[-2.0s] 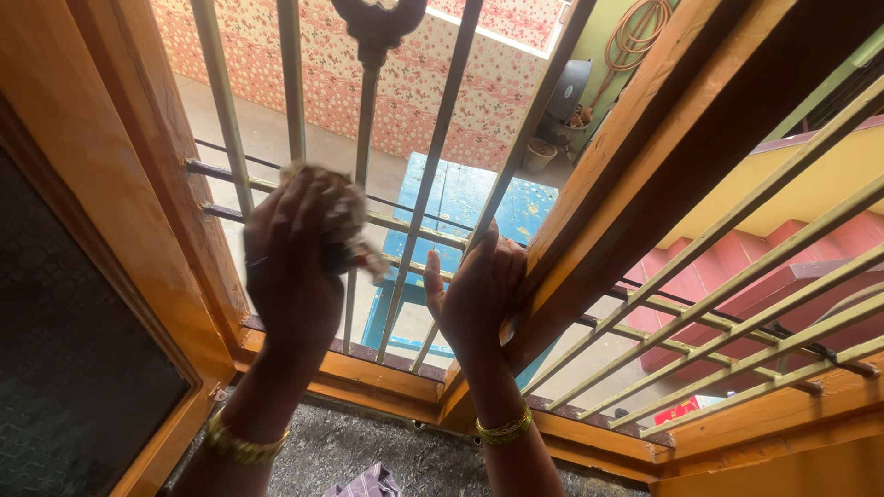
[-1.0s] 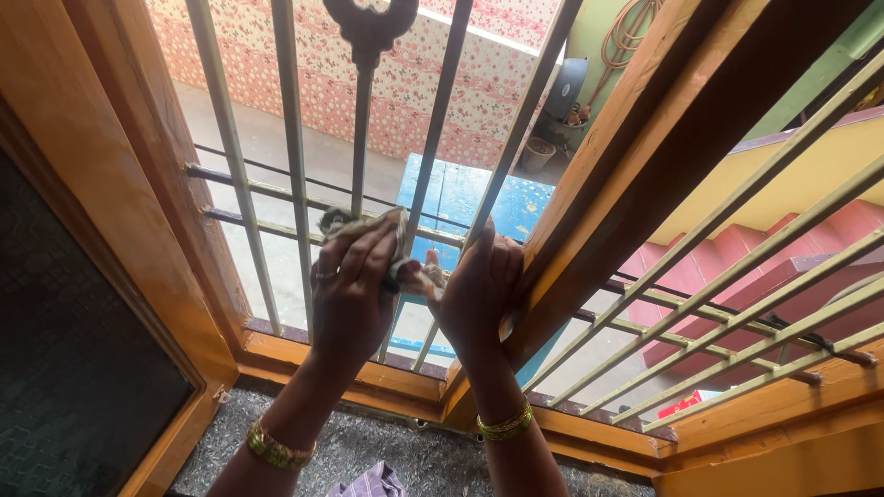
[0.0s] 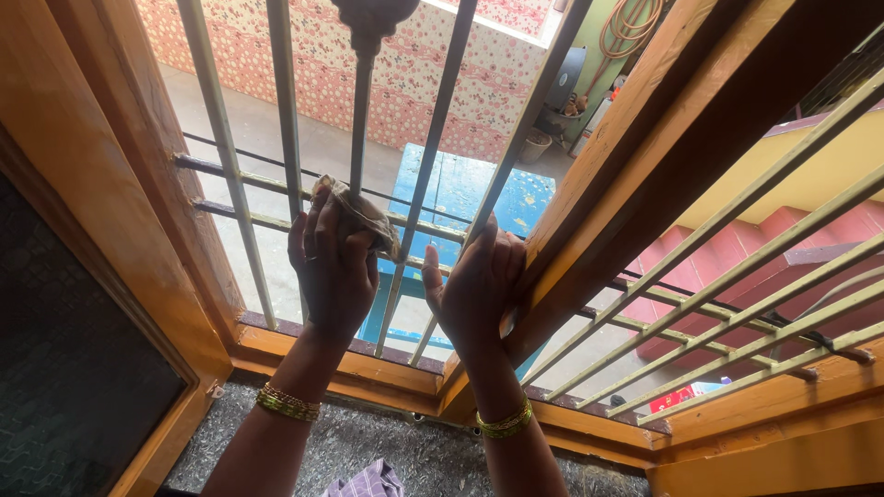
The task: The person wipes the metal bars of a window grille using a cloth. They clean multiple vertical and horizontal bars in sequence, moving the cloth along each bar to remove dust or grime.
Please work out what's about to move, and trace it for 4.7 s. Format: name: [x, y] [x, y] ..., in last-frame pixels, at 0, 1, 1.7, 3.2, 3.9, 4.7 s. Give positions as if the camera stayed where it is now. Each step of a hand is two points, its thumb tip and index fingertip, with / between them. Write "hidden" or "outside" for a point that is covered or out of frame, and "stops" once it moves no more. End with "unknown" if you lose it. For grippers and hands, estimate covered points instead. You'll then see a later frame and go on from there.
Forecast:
crumpled beige cleaning cloth: [360, 218] [354, 249] [359, 243] [358, 280] [357, 331] [369, 276]
left hand: [373, 233]/[368, 229] [366, 261]/[344, 242] [368, 256]/[346, 240] [361, 298]/[353, 287] [354, 336]/[345, 330] [383, 285]/[366, 274]

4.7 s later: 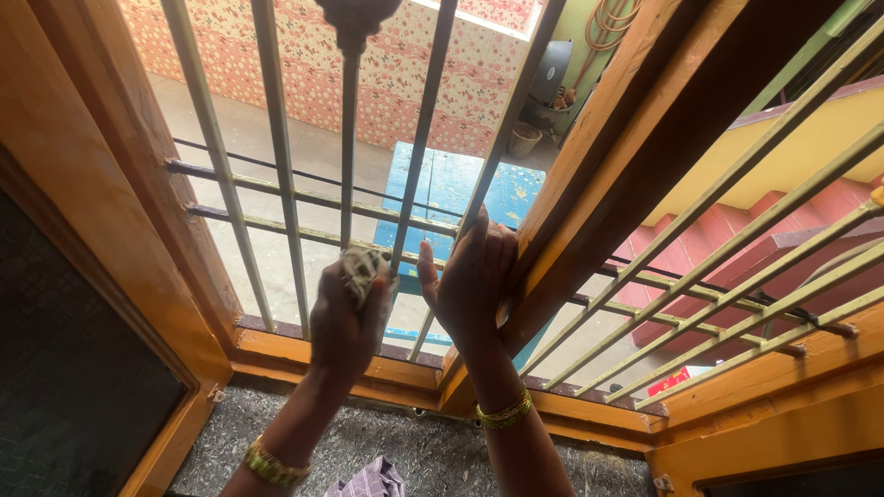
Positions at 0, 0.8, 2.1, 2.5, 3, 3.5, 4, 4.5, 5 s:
crumpled beige cleaning cloth: [362, 272] [385, 298] [373, 349] [389, 281] [404, 256] [383, 262] [375, 239] [369, 233] [371, 247]
left hand: [377, 280]/[359, 270] [395, 311]/[380, 298] [376, 360]/[372, 350] [407, 297]/[396, 280] [396, 269]/[412, 253] [395, 288]/[393, 270] [389, 269]/[378, 242] [385, 274]/[382, 244] [391, 280]/[367, 241]

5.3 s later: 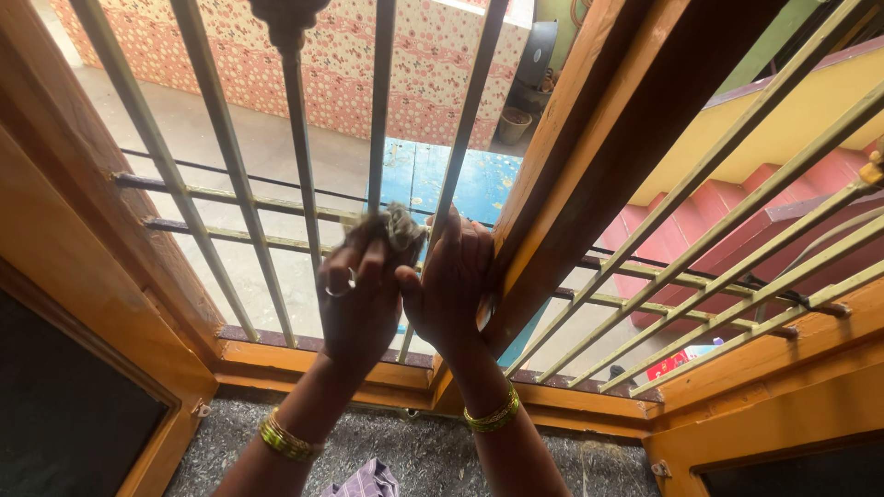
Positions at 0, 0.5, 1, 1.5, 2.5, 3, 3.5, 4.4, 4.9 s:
crumpled beige cleaning cloth: [389, 231] [387, 251] [378, 254] [377, 265] [378, 295] [375, 331] [375, 348] [386, 344] [388, 357]
left hand: [406, 257]/[391, 236] [409, 284]/[403, 273] [405, 288]/[408, 273] [393, 303]/[401, 287] [384, 318]/[397, 307] [372, 358]/[382, 346] [373, 369]/[382, 363] [385, 362]/[389, 331] [383, 375]/[390, 350]
right hand: [398, 271]/[450, 204] [401, 279]/[446, 204] [393, 278]/[449, 207] [392, 275]/[450, 204] [386, 276]/[448, 207] [382, 273]/[447, 208] [383, 272]/[442, 205] [379, 266]/[447, 207] [376, 265]/[443, 208]

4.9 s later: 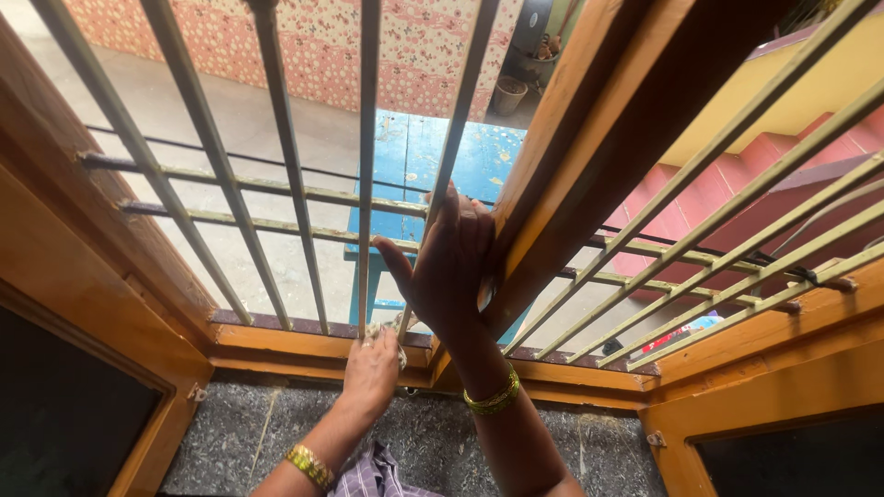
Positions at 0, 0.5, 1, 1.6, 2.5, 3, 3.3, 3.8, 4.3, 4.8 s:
crumpled beige cleaning cloth: [385, 335] [386, 324] [367, 362] [357, 333] [319, 349] [312, 315] [311, 317] [316, 332] [320, 332] [321, 322]
left hand: [381, 353]/[387, 328] [385, 346]/[387, 318] [348, 396]/[352, 354] [342, 354]/[352, 311] [326, 373]/[295, 326] [322, 331]/[313, 308] [312, 333]/[313, 312] [308, 337]/[313, 329] [309, 330]/[310, 333] [308, 320]/[311, 327]
right hand: [371, 243]/[442, 180] [375, 236]/[445, 184] [377, 238]/[452, 183] [378, 234]/[451, 182] [378, 232]/[449, 183] [377, 230]/[446, 180] [378, 230]/[445, 183] [380, 230]/[445, 184] stops

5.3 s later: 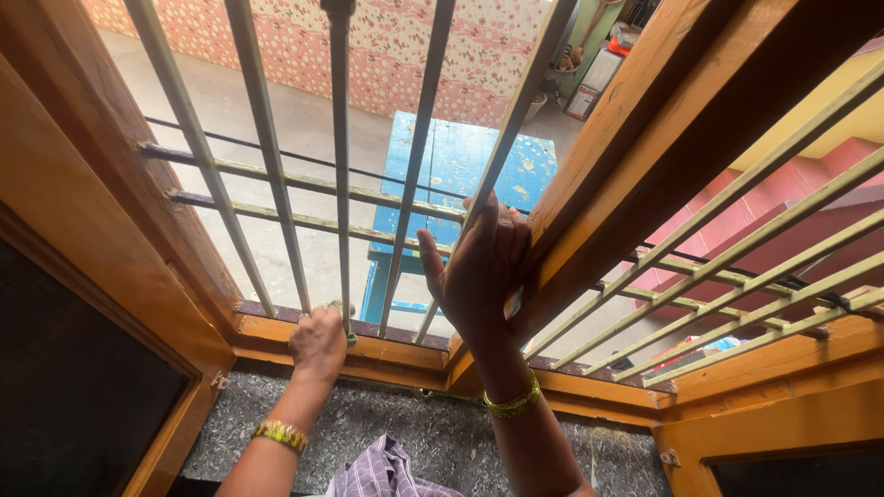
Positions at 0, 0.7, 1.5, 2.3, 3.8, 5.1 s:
crumpled beige cleaning cloth: [343, 320] [313, 327] [300, 318] [313, 321] [284, 319] [356, 370]
left hand: [331, 318]/[332, 321] [304, 331]/[299, 316] [293, 314]/[291, 312] [296, 311]/[300, 312] [247, 308]/[253, 305] [346, 367]/[341, 351]

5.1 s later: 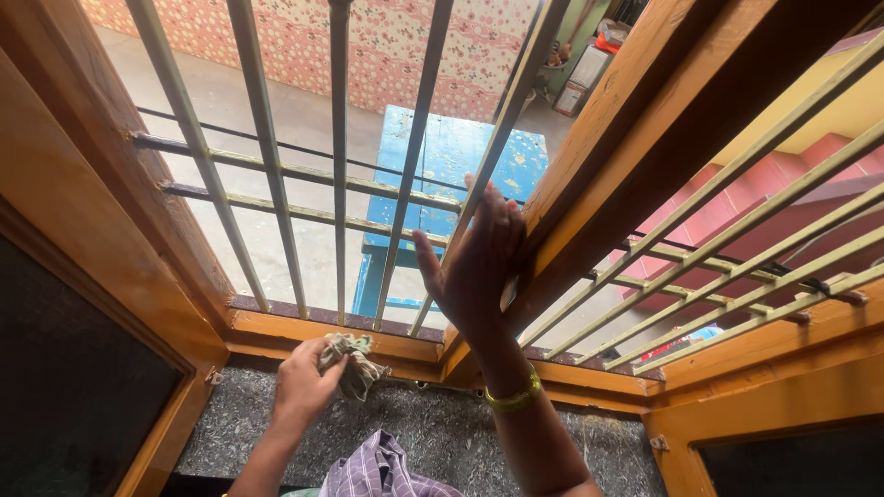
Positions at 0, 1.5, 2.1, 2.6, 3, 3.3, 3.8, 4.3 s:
crumpled beige cleaning cloth: [352, 363] [425, 336] [419, 347] [408, 359] [380, 366] [374, 348] [379, 350] [400, 374]
left hand: [342, 360]/[336, 344] [379, 365]/[363, 337] [375, 367]/[362, 342] [371, 366]/[360, 347] [367, 368]/[360, 343] [364, 363]/[361, 340] stops
right hand: [416, 232]/[477, 184] [425, 349]/[434, 345] [424, 349]/[435, 326] [426, 352]/[432, 326] [399, 365]/[402, 334] [399, 338]/[401, 311] [402, 347]/[401, 324] [427, 367]/[428, 363]

